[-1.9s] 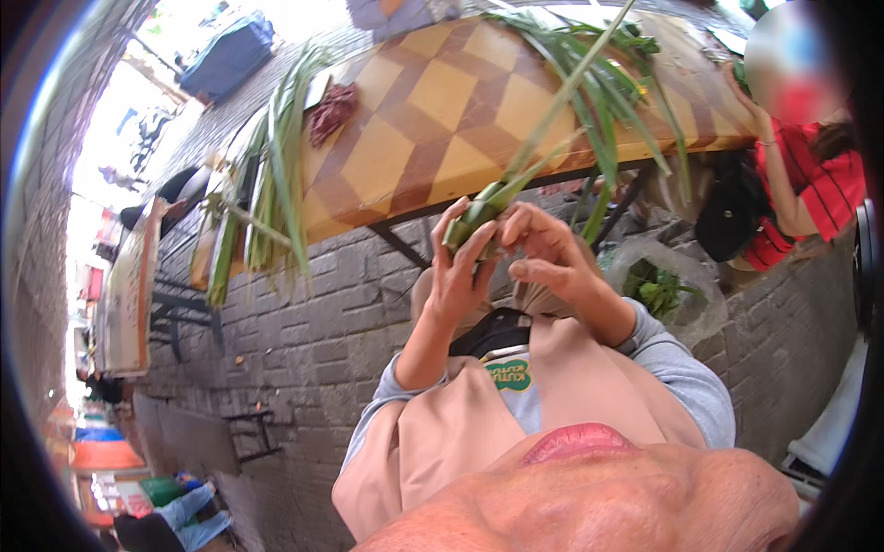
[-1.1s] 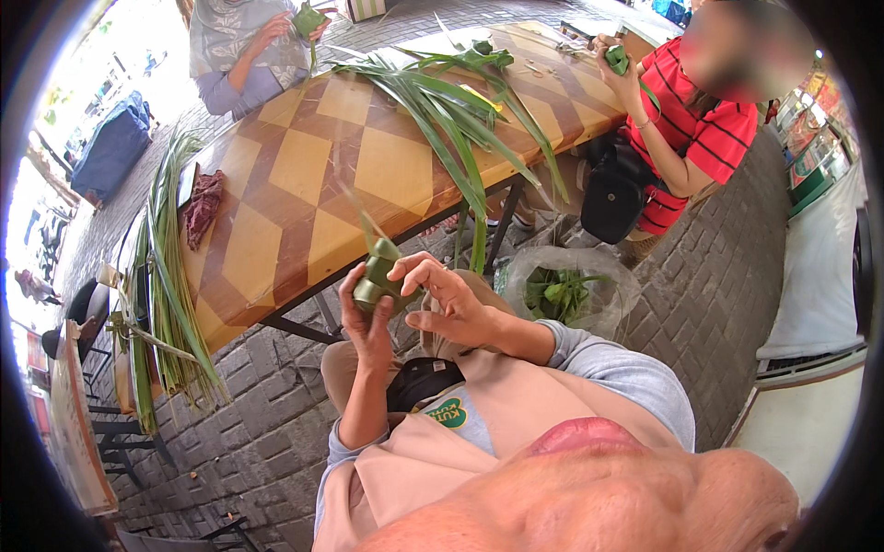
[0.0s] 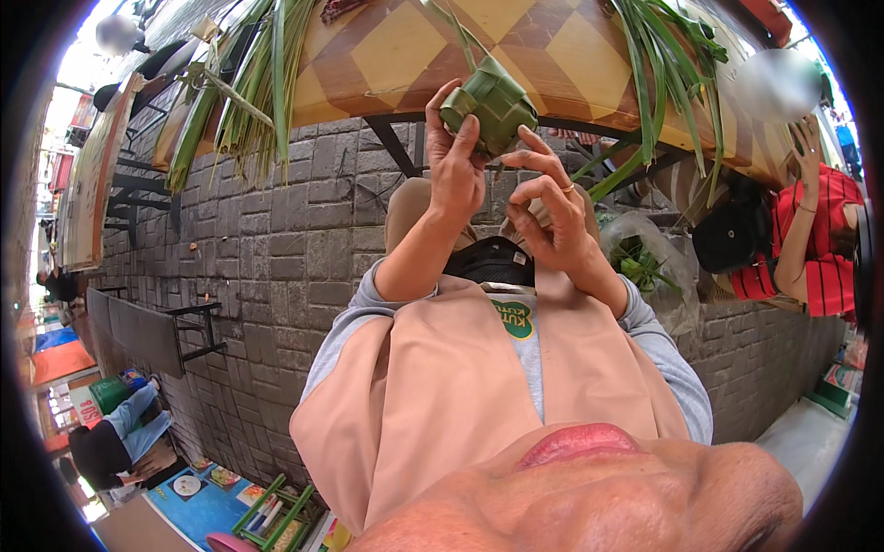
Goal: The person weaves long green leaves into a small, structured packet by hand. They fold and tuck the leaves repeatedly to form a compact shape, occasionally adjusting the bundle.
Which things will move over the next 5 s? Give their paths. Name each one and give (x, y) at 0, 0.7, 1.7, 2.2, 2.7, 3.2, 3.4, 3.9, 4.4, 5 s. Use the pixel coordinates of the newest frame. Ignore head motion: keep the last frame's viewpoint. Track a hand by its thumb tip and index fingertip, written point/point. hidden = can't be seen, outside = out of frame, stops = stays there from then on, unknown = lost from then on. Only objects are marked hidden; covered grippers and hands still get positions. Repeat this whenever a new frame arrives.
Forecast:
woven green leaf packet: (489, 108) (517, 124) (521, 156) (509, 161) (513, 137) (532, 159) (539, 157) (541, 151) (537, 146) (515, 140)
left hand: (472, 117)/(454, 84) (517, 139)/(495, 93) (520, 189)/(532, 126) (526, 170)/(532, 133) (465, 117)/(523, 107) (512, 146)/(543, 130) (522, 151)/(549, 130) (526, 146)/(551, 122) (514, 131)/(524, 97) (528, 164)/(519, 105)
right hand: (515, 204)/(519, 198) (542, 218)/(545, 194) (532, 190)/(541, 181) (546, 193)/(556, 170) (555, 181)/(567, 167) (573, 192)/(584, 159) (593, 192)/(594, 160) (609, 179)/(606, 152) (588, 162)/(594, 146) (540, 148)/(545, 126)

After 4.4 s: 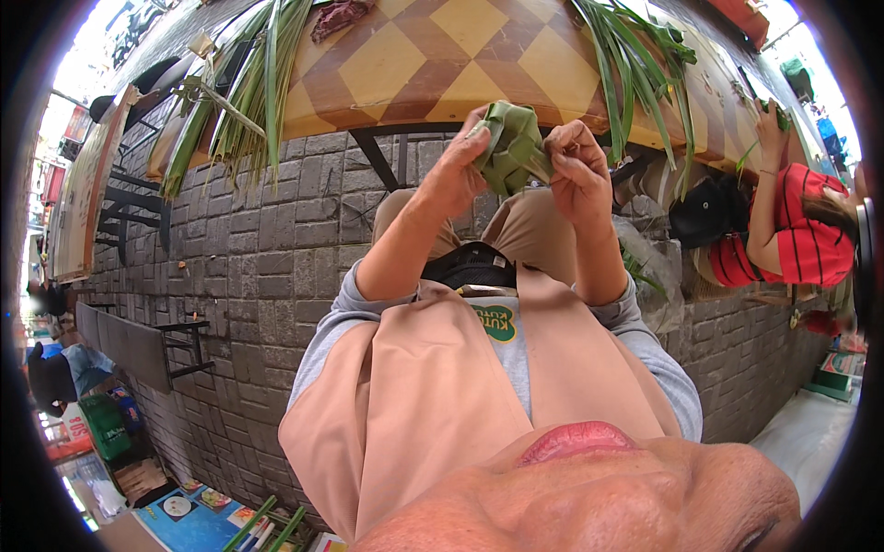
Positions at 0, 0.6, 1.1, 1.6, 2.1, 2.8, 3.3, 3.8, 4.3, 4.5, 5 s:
woven green leaf packet: (510, 146) (490, 143) (490, 133) (484, 129) (472, 129) (410, 182) (447, 182) (449, 166) (425, 157) (454, 161) (461, 172)
left hand: (487, 131)/(497, 103) (504, 168)/(493, 112) (481, 134)/(482, 115) (491, 147)/(467, 107) (486, 151)/(457, 109) (427, 205)/(394, 158) (455, 211)/(441, 151) (456, 187)/(441, 140) (433, 172)/(413, 132) (458, 183)/(438, 133) (458, 198)/(451, 145)
right hand: (558, 158)/(562, 143) (513, 148)/(516, 127) (534, 152)/(536, 134) (517, 144)/(518, 136) (509, 148)/(504, 142) (442, 196)/(443, 190) (466, 178)/(474, 175) (494, 172)/(510, 148) (483, 206)/(495, 191) (478, 199)/(484, 181) (481, 209)/(484, 188)

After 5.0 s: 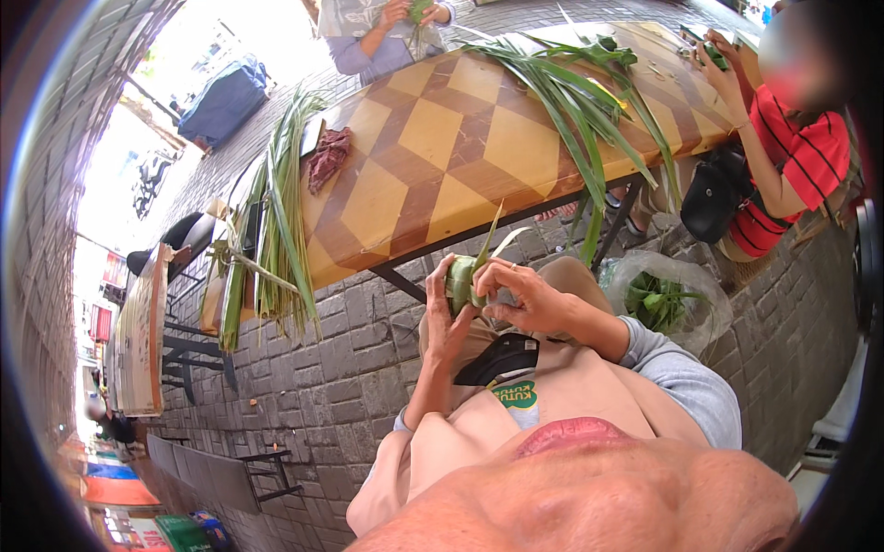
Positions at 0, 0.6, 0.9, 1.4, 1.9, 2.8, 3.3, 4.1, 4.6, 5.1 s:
woven green leaf packet: (466, 283) (461, 277) (484, 282) (502, 323) (515, 333) (458, 280) (458, 291) (470, 320) (476, 310) (478, 307)
left hand: (474, 304)/(452, 260) (464, 291)/(443, 252) (488, 302)/(468, 259) (487, 299)/(490, 275) (498, 301)/(504, 298) (399, 258)/(421, 261) (405, 263)/(420, 272) (420, 271)/(434, 289) (418, 272)/(437, 288) (416, 278)/(436, 292)
right hand: (490, 310)/(485, 293) (490, 294)/(487, 263) (488, 272)/(479, 248) (485, 294)/(464, 286) (479, 275)/(473, 281) (496, 266)/(487, 238) (491, 279)/(491, 253) (513, 331)/(495, 301) (513, 301)/(503, 271) (513, 297)/(499, 277)

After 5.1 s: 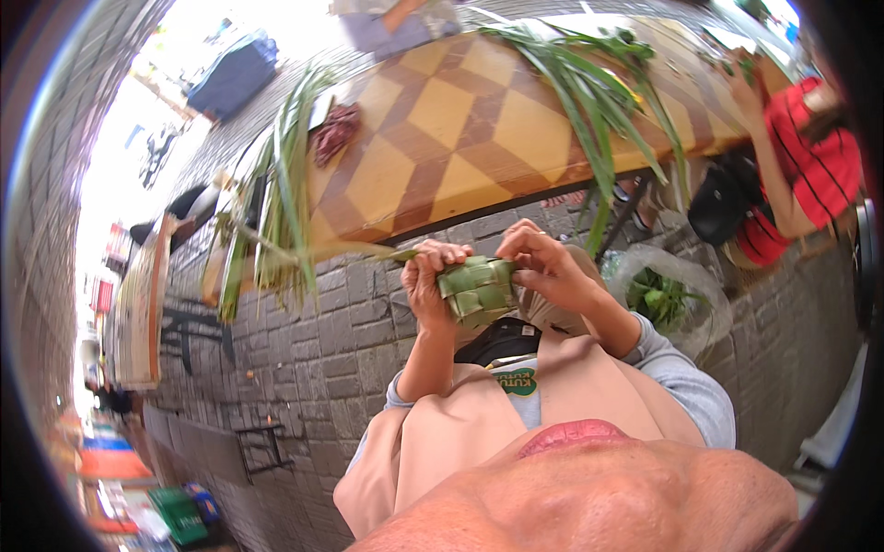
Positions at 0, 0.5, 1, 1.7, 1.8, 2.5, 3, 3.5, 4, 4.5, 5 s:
woven green leaf packet: (478, 288) (481, 297) (486, 294) (487, 298) (485, 299) (484, 288) (491, 228) (500, 255) (500, 264) (507, 269) (493, 260)
left hand: (417, 256)/(436, 271) (431, 245)/(446, 264) (437, 244)/(451, 263) (442, 246)/(456, 264) (440, 248)/(454, 266) (434, 241)/(448, 249) (506, 270)/(500, 210) (505, 267)/(507, 223) (520, 278)/(514, 245) (516, 288)/(512, 253) (500, 270)/(499, 235)
right hand: (513, 281)/(501, 259) (516, 300)/(506, 276) (520, 297)/(515, 279) (522, 295)/(519, 283) (523, 296)/(520, 284) (524, 284)/(524, 278) (529, 248)/(524, 246) (511, 240)/(508, 232) (508, 259)/(488, 238) (509, 284)/(490, 265) (514, 217)/(505, 205)

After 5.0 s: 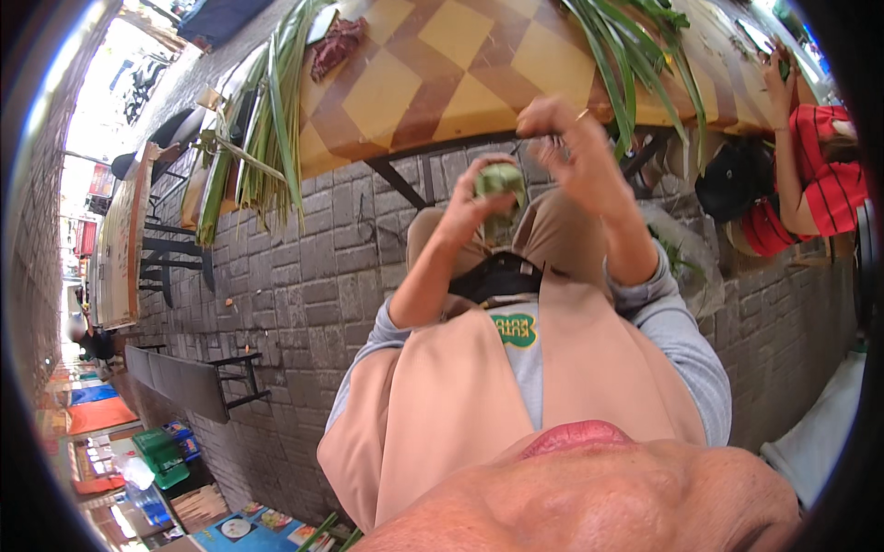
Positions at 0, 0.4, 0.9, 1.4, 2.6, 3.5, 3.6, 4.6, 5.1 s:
woven green leaf packet: (500, 186) (451, 172) (471, 189) (496, 216) (478, 191) (467, 153) (472, 152) (478, 166) (496, 171)
left hand: (507, 198)/(508, 162) (401, 167)/(459, 125) (441, 187)/(482, 141) (474, 216)/(515, 171) (445, 195)/(488, 140) (484, 164)/(457, 122) (486, 164)/(458, 122) (458, 143)/(469, 136) (460, 160)/(484, 151)
right hand: (533, 142)/(525, 127) (520, 164)/(518, 145) (521, 174)/(513, 150) (536, 197)/(528, 172) (517, 157)/(516, 152) (512, 158)/(509, 127) (506, 164)/(502, 132) (510, 150)/(497, 122) (517, 142)/(508, 128)

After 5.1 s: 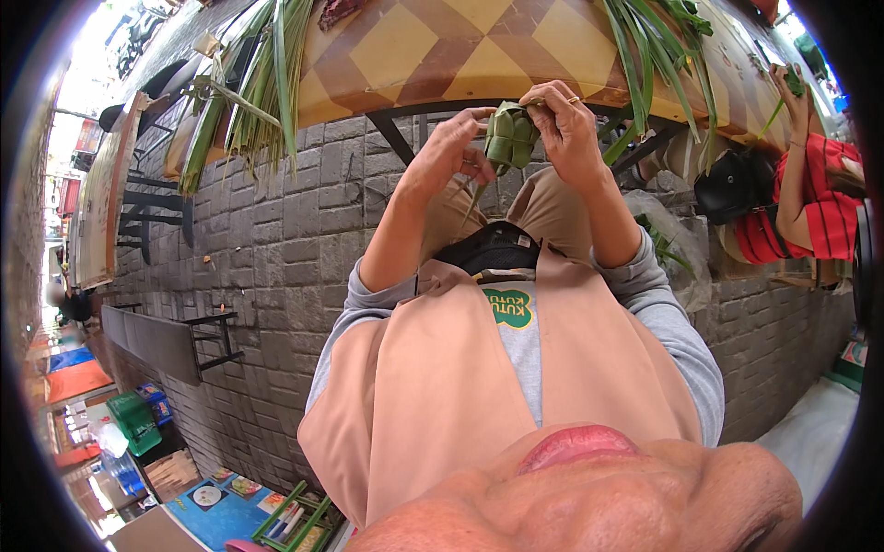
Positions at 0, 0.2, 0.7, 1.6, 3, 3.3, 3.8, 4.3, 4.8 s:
woven green leaf packet: (510, 137) (503, 138) (509, 152) (530, 156) (512, 191) (504, 192) (502, 185) (507, 188) (512, 194)
left hand: (475, 119)/(497, 115) (518, 174)/(496, 102) (523, 177)/(518, 126) (539, 182)/(534, 129) (505, 202)/(528, 166) (494, 201)/(516, 162) (496, 193)/(516, 159) (506, 191)/(526, 162) (495, 184)/(534, 157)
right hand: (534, 111)/(528, 95) (532, 111)/(529, 101) (542, 107)/(544, 99) (556, 161)/(573, 138) (556, 158)/(531, 156) (551, 172)/(546, 184) (532, 172)/(559, 176) (535, 181)/(552, 179) (535, 183)/(549, 181)

